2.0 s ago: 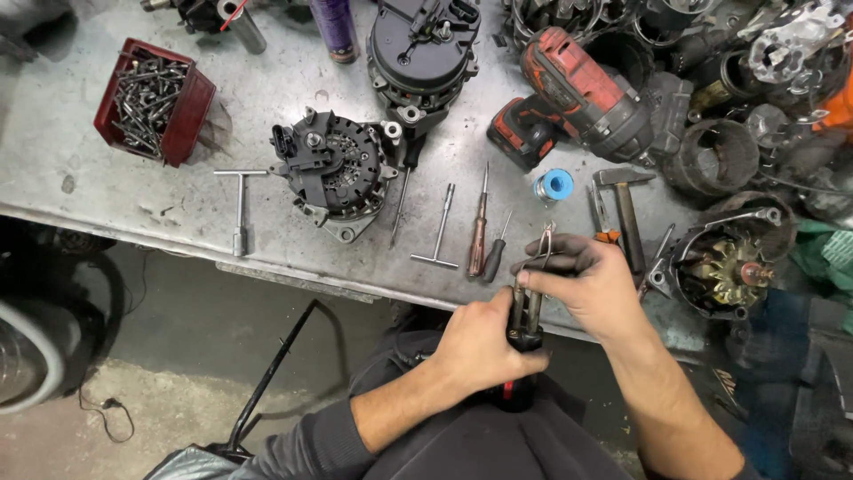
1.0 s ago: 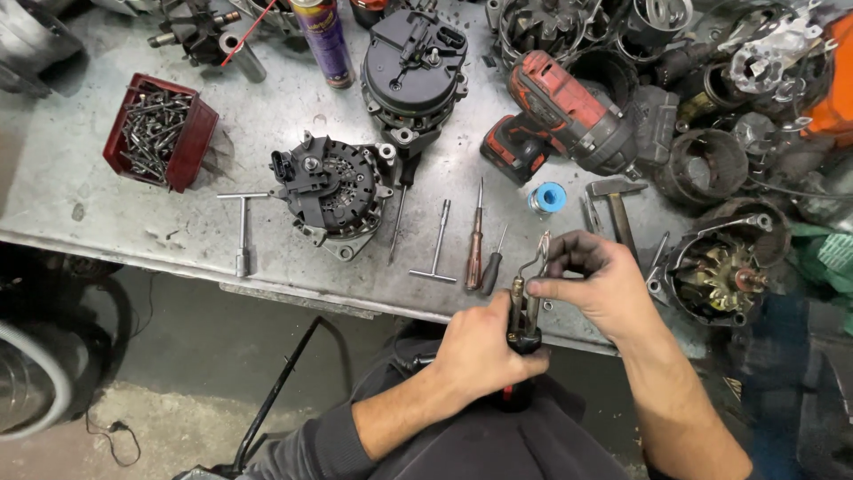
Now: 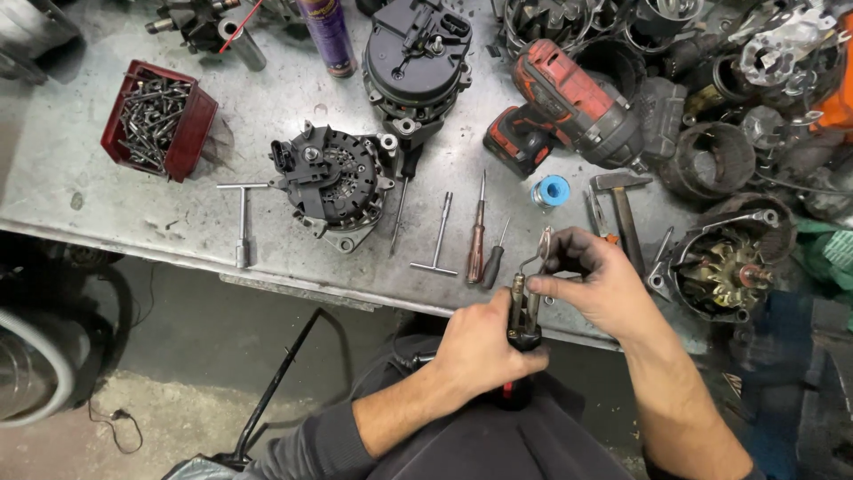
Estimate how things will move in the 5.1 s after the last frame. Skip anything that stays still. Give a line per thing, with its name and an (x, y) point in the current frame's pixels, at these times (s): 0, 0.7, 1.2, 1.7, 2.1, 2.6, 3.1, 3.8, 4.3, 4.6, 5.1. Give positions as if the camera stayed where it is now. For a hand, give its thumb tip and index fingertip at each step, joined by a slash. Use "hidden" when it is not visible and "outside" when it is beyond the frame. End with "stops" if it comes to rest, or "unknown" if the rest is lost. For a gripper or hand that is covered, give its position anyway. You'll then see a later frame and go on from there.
black soldering gun: (522, 341) (517, 338) (516, 326) (516, 318) (520, 312) (517, 312) (516, 298) (513, 291) (521, 314) (517, 332) (500, 338)
small silver wrench: hidden (550, 286) (550, 286) (550, 286) (550, 286) (550, 286) (550, 286) (550, 286) (550, 286) (550, 286) (547, 269)
left hand: (540, 353)/(506, 316) (538, 346)/(507, 281) (515, 248)/(516, 252) (515, 242)/(523, 244) (520, 241)/(527, 241) (523, 234)/(527, 237) (517, 221)/(518, 224) (537, 280)/(525, 251) (545, 309)/(531, 274) (544, 327)/(528, 295) (537, 338)/(500, 319)
right hand: (536, 294)/(543, 259) (541, 284)/(539, 259) (524, 267)/(543, 238) (539, 249)/(540, 246) (541, 240)/(538, 242) (538, 241)/(540, 244) (540, 221)/(534, 226) (519, 206)/(523, 209) (519, 243)/(519, 239) (516, 261)/(523, 264) (542, 269)/(561, 265)

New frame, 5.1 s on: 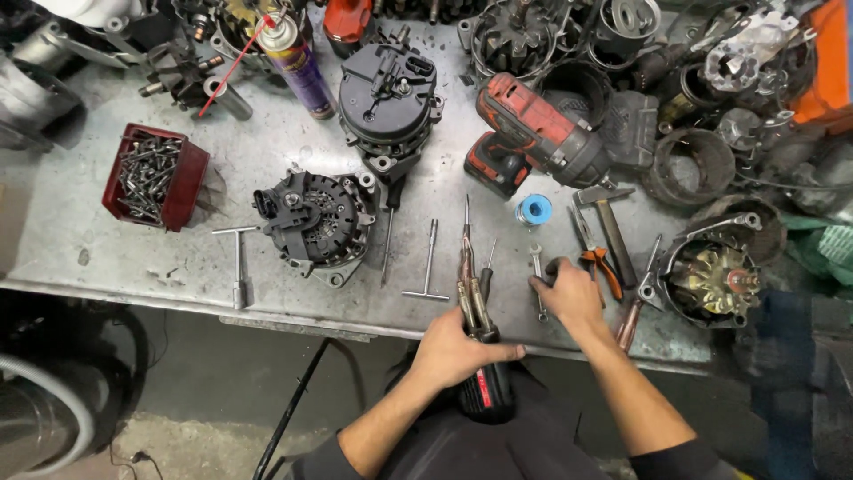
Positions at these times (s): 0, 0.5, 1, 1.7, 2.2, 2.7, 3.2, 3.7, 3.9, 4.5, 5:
black soldering gun: (485, 360) (432, 368) (429, 427) (385, 426) (377, 426) (386, 427) (400, 424) (409, 442) (413, 446) (415, 446) (437, 372)
small silver wrench: (538, 283) (519, 293) (493, 311) (430, 327) (457, 313) (437, 337) (454, 348) (481, 385) (492, 391) (494, 393) (554, 305)
left hand: (520, 358)/(485, 340) (408, 333)/(462, 323) (421, 413)/(467, 393) (361, 390)/(412, 404) (362, 389)/(406, 398) (378, 392)/(417, 410) (397, 391)/(442, 369) (375, 461)/(448, 430) (406, 467)/(448, 430) (423, 448)/(452, 434) (448, 364)/(462, 341)
right hand: (533, 284)/(553, 278) (514, 298)/(501, 285) (479, 315)/(467, 311) (413, 337)/(405, 333) (448, 313)/(439, 313) (422, 340)/(416, 339) (449, 353)/(441, 344) (477, 388)/(466, 367) (497, 388)/(482, 377) (486, 396)/(488, 380) (552, 307)/(537, 305)

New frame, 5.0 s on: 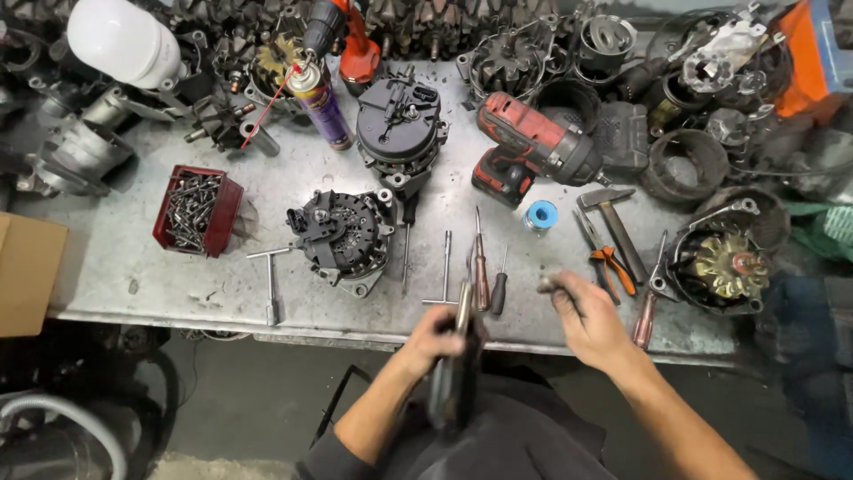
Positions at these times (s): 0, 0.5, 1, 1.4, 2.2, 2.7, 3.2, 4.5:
black soldering gun: (456, 363) (498, 373) (494, 380) (494, 372) (497, 371) (497, 370) (495, 371) (510, 394)
small silver wrench: (560, 289) (548, 302) (547, 303) (544, 306) (573, 307) (558, 308) (555, 311) (578, 358)
left hand: (465, 352)/(478, 334) (533, 356)/(515, 344) (530, 382)/(510, 364) (529, 357)/(496, 347) (516, 393)/(498, 359) (513, 397)/(500, 366) (513, 392)/(494, 362) (529, 419)/(505, 389)
right hand: (559, 292)/(545, 293) (541, 303)/(535, 301) (537, 305)/(524, 300) (541, 309)/(542, 301) (583, 308)/(612, 346) (558, 301)/(590, 319) (551, 303)/(564, 319) (583, 366)/(591, 369)

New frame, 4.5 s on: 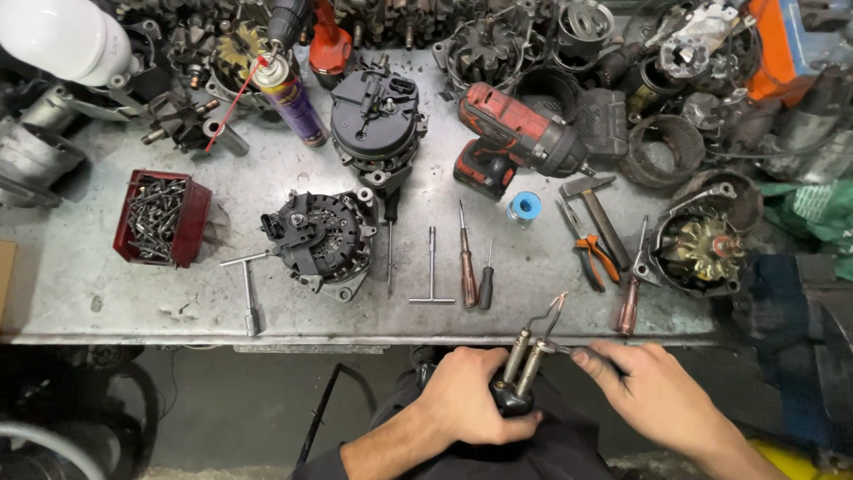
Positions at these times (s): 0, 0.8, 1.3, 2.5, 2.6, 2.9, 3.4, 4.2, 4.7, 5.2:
black soldering gun: (509, 395) (460, 375) (424, 445) (489, 472) (478, 475) (506, 477) (501, 372) (583, 304) (573, 327) (544, 357)
small silver wrench: (573, 352) (559, 295) (486, 297) (550, 372) (558, 375) (581, 403) (551, 268) (552, 255) stops
left hand: (529, 419)/(503, 390) (468, 374)/(476, 330) (418, 403)/(467, 400) (458, 451)/(501, 440) (461, 450)/(504, 443) (469, 458)/(521, 447) (473, 341)/(503, 333) (535, 318)/(499, 270) (463, 365)/(463, 357) (423, 364)/(426, 362)
right hand: (579, 361)/(586, 362) (575, 293)/(593, 318) (486, 287)/(493, 318) (541, 374)/(548, 376) (552, 378)/(553, 366) (570, 402)/(589, 419) (554, 279)/(566, 278) (547, 349)/(536, 330) (542, 365)/(536, 306) (582, 389)/(565, 327)

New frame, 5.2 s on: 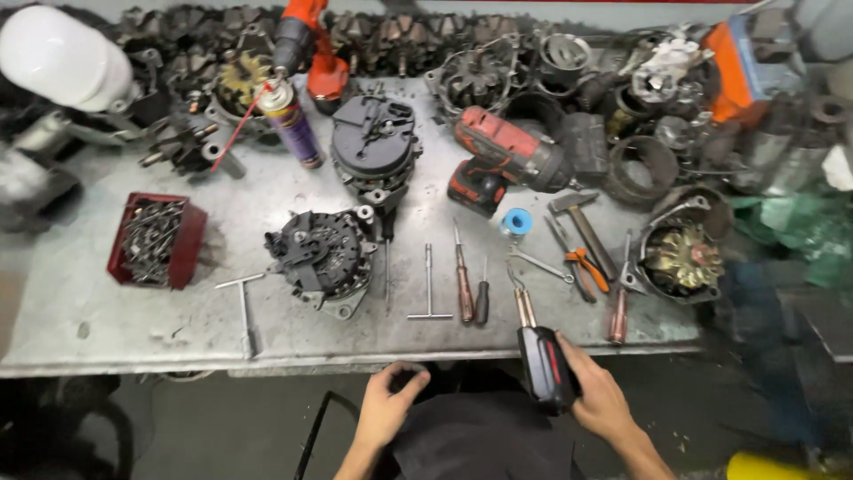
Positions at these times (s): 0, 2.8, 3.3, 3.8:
black soldering gun: (544, 363) hidden hidden (531, 320)
small silver wrench: (541, 264) outside hidden hidden
right hand: (579, 398)/(559, 336) outside outside (598, 179)/(602, 145)

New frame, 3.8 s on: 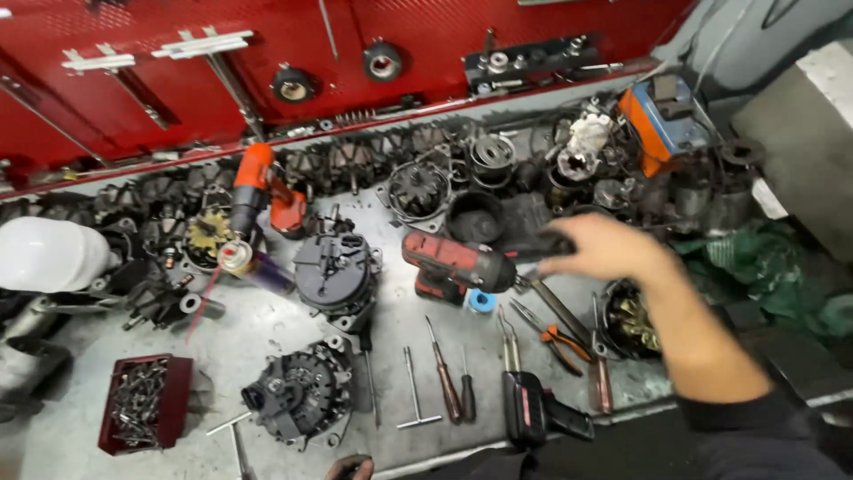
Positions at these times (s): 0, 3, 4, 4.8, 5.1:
left hand: (368, 463)/(367, 462) (430, 471)/(428, 469) outside outside outside
right hand: (548, 273)/(546, 236) (573, 278)/(587, 269) (567, 233)/(579, 211) (579, 241)/(595, 214) (546, 338)/(546, 326)

